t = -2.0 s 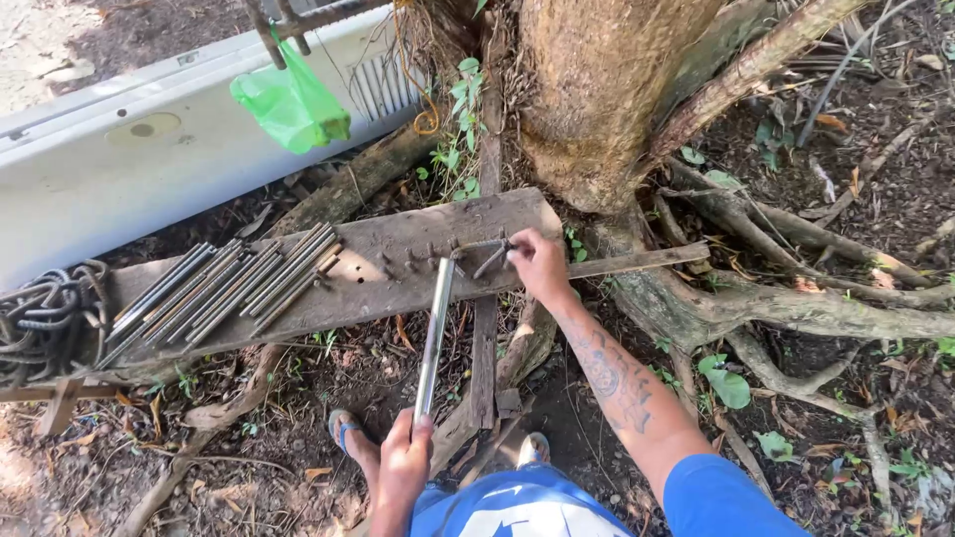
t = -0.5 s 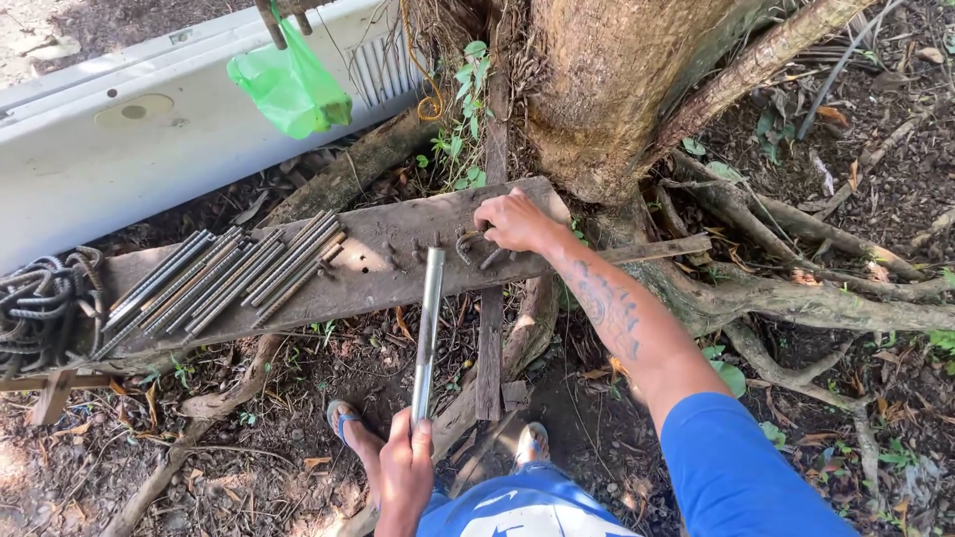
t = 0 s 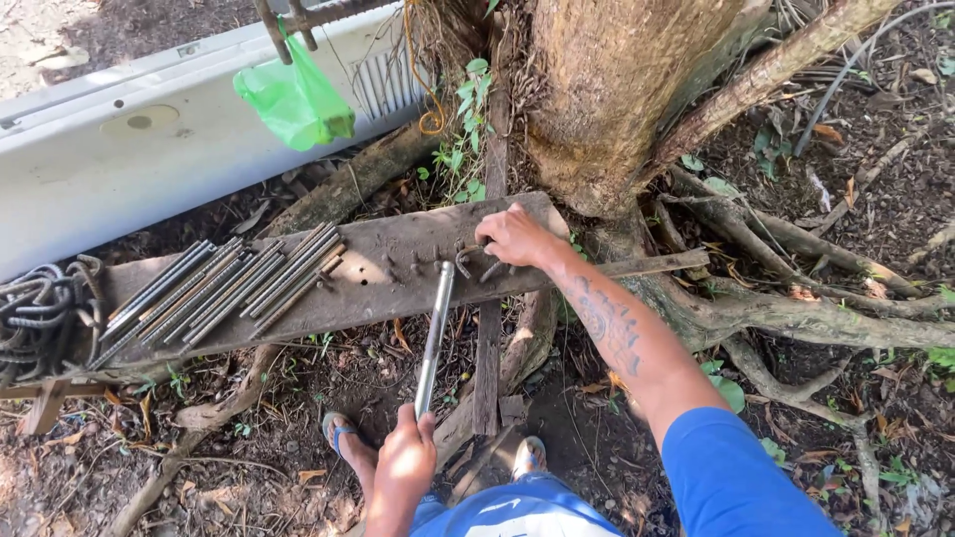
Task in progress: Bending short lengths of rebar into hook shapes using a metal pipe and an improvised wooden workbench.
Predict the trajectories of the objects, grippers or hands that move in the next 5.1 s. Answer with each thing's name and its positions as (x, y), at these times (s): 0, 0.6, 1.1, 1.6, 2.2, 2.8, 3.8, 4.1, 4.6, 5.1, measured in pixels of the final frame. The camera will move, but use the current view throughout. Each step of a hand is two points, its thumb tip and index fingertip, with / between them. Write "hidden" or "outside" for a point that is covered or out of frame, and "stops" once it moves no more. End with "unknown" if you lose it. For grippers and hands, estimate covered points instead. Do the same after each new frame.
shiny metal pipe: (433, 346) (437, 347) (436, 353) (442, 363) (457, 348) (454, 353) (465, 337) (460, 370) (465, 375) (490, 399)
left hand: (427, 414)/(420, 419) (440, 408)/(427, 408) (436, 419)/(422, 413) (433, 433)/(420, 417) (446, 414)/(433, 410) (444, 428)/(434, 423) (463, 390)/(449, 372) (467, 398)/(448, 365) (472, 386)/(471, 356) (508, 378)/(499, 338)
right hand: (485, 253)/(484, 250) (482, 252)/(476, 246) (475, 254)/(474, 249) (487, 253)/(475, 243) (487, 250)/(476, 251) (470, 234)/(476, 252) (501, 227)/(496, 224) (514, 251)/(504, 235) (507, 249)/(510, 244) (508, 252)/(510, 248)

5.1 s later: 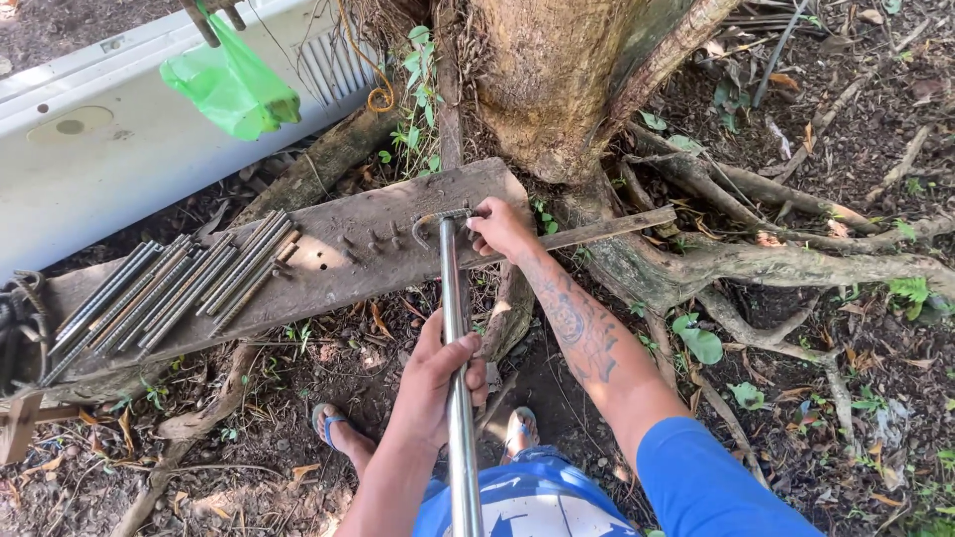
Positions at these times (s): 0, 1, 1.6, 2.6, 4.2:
shiny metal pipe: (455, 365) (415, 357) (416, 354) (409, 332) (315, 524)
bent rebar hook: (436, 218) (440, 218) (441, 214) (452, 200) (186, 391)
left hand: (469, 342)/(460, 305) (426, 436)/(417, 421) (421, 415)/(419, 412) (421, 390)/(412, 388) (327, 492)/(314, 503)
right hand: (470, 223)/(473, 219) (473, 224)/(476, 208) (476, 221)/(480, 212) (492, 200)/(494, 198) (183, 364)/(169, 357)

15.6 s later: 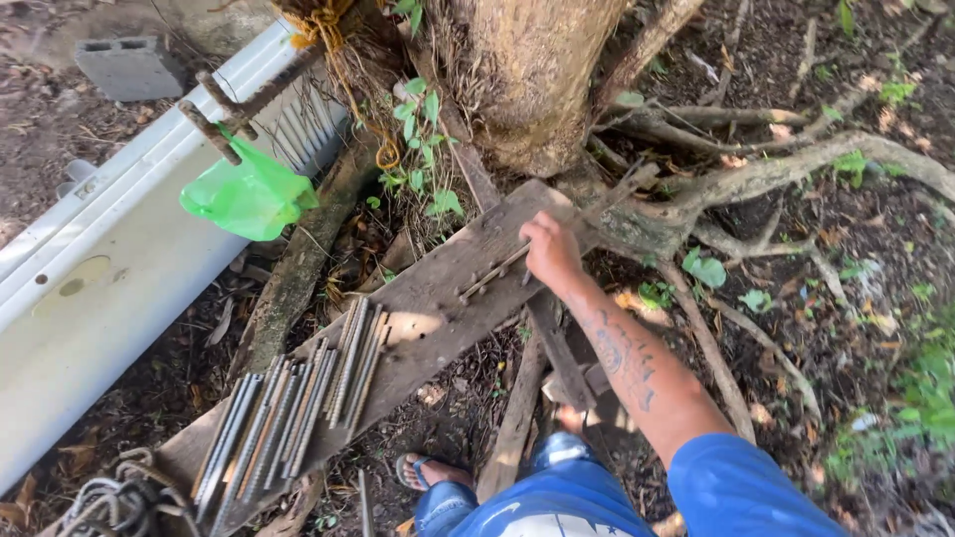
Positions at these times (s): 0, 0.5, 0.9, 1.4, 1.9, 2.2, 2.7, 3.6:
shiny metal pipe: hidden hidden hidden (438, 413) (544, 320) (643, 298) (708, 312) (666, 291)
short straight rebar piece: (498, 270) (461, 274) (454, 276) (455, 281) (513, 287) (513, 287) (486, 274) (492, 277)
right hand: (539, 241)/(525, 236) (492, 251)/(483, 242) (496, 255)/(488, 233) (496, 249)/(494, 241) (565, 365)/(543, 358) (621, 286)/(624, 302) (684, 319)/(680, 312) (667, 306)/(678, 301)

